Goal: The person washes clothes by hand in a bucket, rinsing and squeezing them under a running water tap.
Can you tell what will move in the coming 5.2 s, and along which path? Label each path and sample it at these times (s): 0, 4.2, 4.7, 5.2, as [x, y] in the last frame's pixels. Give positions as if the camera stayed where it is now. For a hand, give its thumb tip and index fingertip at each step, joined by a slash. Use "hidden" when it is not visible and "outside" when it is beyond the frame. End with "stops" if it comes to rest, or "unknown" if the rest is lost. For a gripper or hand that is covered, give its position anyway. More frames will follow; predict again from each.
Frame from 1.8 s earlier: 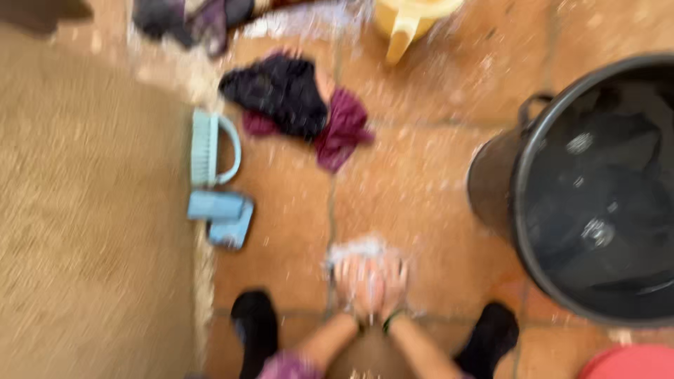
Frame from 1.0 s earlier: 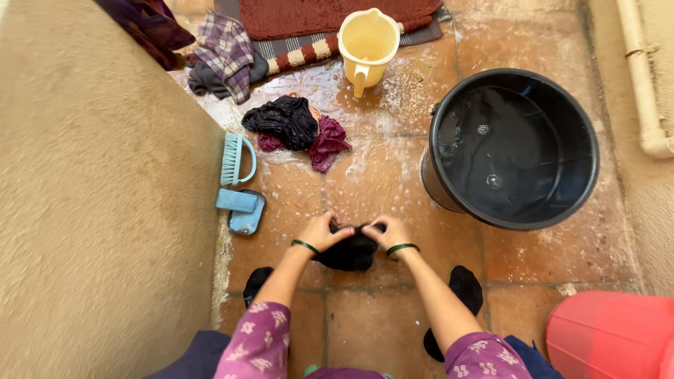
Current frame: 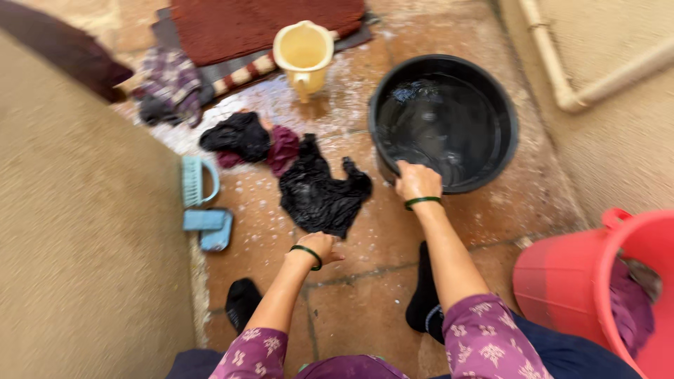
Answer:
left hand: [343, 258]/[331, 245] [506, 248]/[536, 212] [498, 250]/[527, 213] [453, 265]/[477, 230]

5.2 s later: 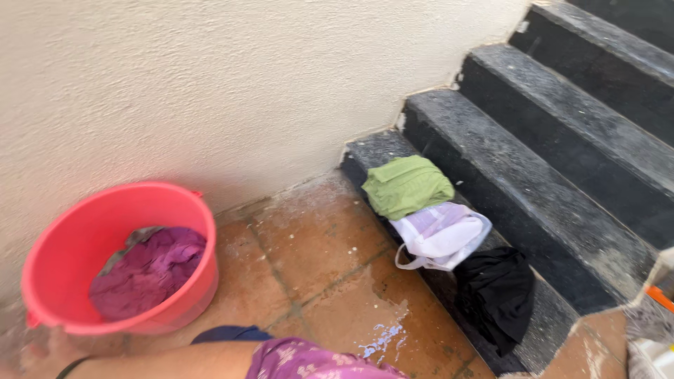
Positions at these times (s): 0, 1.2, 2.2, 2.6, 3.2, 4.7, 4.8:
left hand: [173, 374]/[130, 352] outside outside outside outside outside outside
right hand: [44, 375]/[24, 341] outside outside outside outside outside outside

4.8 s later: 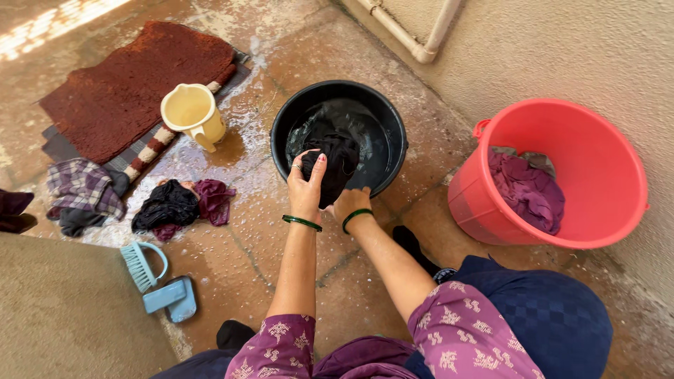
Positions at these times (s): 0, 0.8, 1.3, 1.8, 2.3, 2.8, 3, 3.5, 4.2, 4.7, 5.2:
black garment: [333, 163] [369, 150] [342, 169] [343, 162] [335, 179] [345, 150] [344, 141] [349, 196] [335, 156] [344, 189] [343, 196]
black bucket: [338, 140] [349, 155] stops
left hand: [321, 157]/[317, 152] [356, 160]/[340, 151] [342, 204]/[338, 187] [328, 171]/[318, 154] [328, 183]/[320, 169] [318, 146]/[318, 145] [317, 148]/[313, 141] [338, 202]/[337, 196] [317, 169]/[312, 145] [337, 201]/[331, 191] [340, 215]/[337, 204]
right hand: [323, 208]/[343, 207] [352, 173]/[354, 172] [344, 207]/[341, 182] [355, 162]/[354, 152] [347, 188]/[337, 164] [360, 144]/[369, 137] [365, 143]/[373, 129] [355, 195]/[352, 183] [340, 162]/[343, 141] [347, 187]/[347, 178] [357, 200]/[350, 168]

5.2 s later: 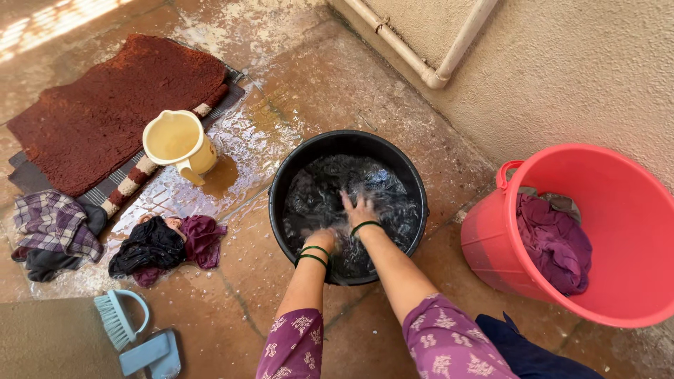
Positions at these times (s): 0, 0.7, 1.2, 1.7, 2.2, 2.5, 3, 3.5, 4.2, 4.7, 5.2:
black garment: [337, 221] [326, 196] [413, 104] [442, 148] stops
black garment: [147, 247] [147, 247] [147, 247] [147, 247] [147, 247] [147, 247] [147, 247] [129, 230] [283, 304] [327, 332] [295, 338]
black bucket: [348, 207] [348, 207] [348, 207] [329, 170] [331, 162] [341, 162] [371, 165] stops
red plastic bucket: [576, 234] [576, 234] [576, 234] [548, 192] [544, 204] [558, 208] [535, 202] stops
left hand: [333, 243]/[330, 230] [303, 184]/[311, 186] [383, 206]/[359, 171] [374, 212]/[372, 213] [390, 195]/[389, 195] [404, 213]/[404, 193] [235, 209]/[220, 202] [183, 224]/[179, 224] [296, 258]/[293, 252] [314, 298]/[309, 285] [291, 306]/[291, 302]
right hand: [352, 226]/[343, 192] [322, 188]/[335, 177] [410, 103]/[442, 77] [459, 190]/[482, 159] [472, 223]/[481, 197] [478, 228]/[478, 210] [357, 237]/[347, 210] [377, 207]/[370, 199] [281, 247]/[279, 243] [329, 283]/[340, 279] [336, 298]/[339, 276]

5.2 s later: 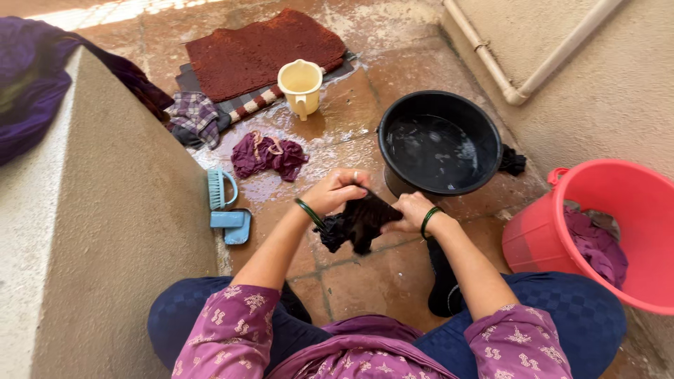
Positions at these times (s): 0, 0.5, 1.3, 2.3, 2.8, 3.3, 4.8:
black garment: [360, 221] [338, 169] [325, 185] [325, 185] [323, 189] [322, 199] [315, 215]
blue soap bar: [226, 219] [226, 219] [226, 219] [329, 200] [333, 188] [264, 156] [259, 165]
dark soap dish with blue soap residue: [237, 230] [237, 230] [238, 236] [231, 231] [221, 236] stops
left hand: [365, 195]/[364, 196] [330, 219]/[322, 213] [262, 237]/[219, 247] [260, 233]/[217, 237] [317, 241]/[300, 218] [320, 248]/[302, 224] [309, 256]/[295, 231]
right hand: [386, 227]/[392, 213] [376, 198]/[372, 185] [384, 164]/[377, 173] [311, 197]/[311, 182] [321, 183]/[325, 171] [277, 129]/[279, 117] [317, 190]/[320, 172]

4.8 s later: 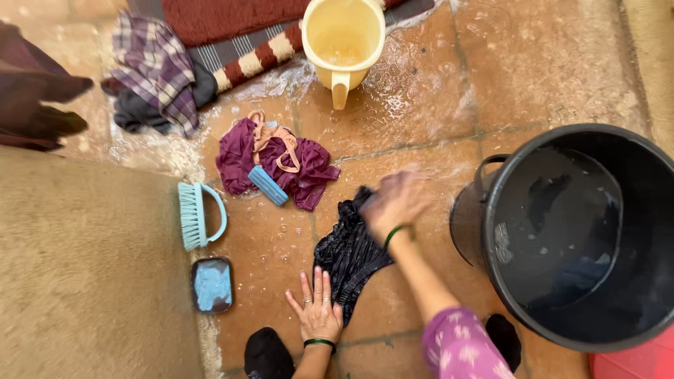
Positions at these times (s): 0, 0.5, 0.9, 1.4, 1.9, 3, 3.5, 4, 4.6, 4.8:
black garment: [353, 251] [373, 248] [396, 253] [405, 271] [420, 319] [382, 207] [382, 207] [392, 215] [378, 239] [384, 238]
left hand: [336, 302]/[324, 268] [355, 232]/[367, 223] [377, 246]/[388, 246] [386, 293]/[391, 276] [376, 303]/[377, 283] [370, 297]/[364, 280] [403, 201]/[421, 198] [394, 269]/[386, 265] [378, 313]/[363, 287] [381, 316]/[367, 288]
right hand: [361, 218]/[369, 190] [375, 267]/[389, 258] [417, 247]/[407, 247] [428, 278]/[423, 265] [448, 342]/[446, 313] [544, 268]/[541, 264] [511, 254]/[485, 252] [533, 245]/[526, 242] [365, 235]/[364, 214] [361, 241]/[357, 215]

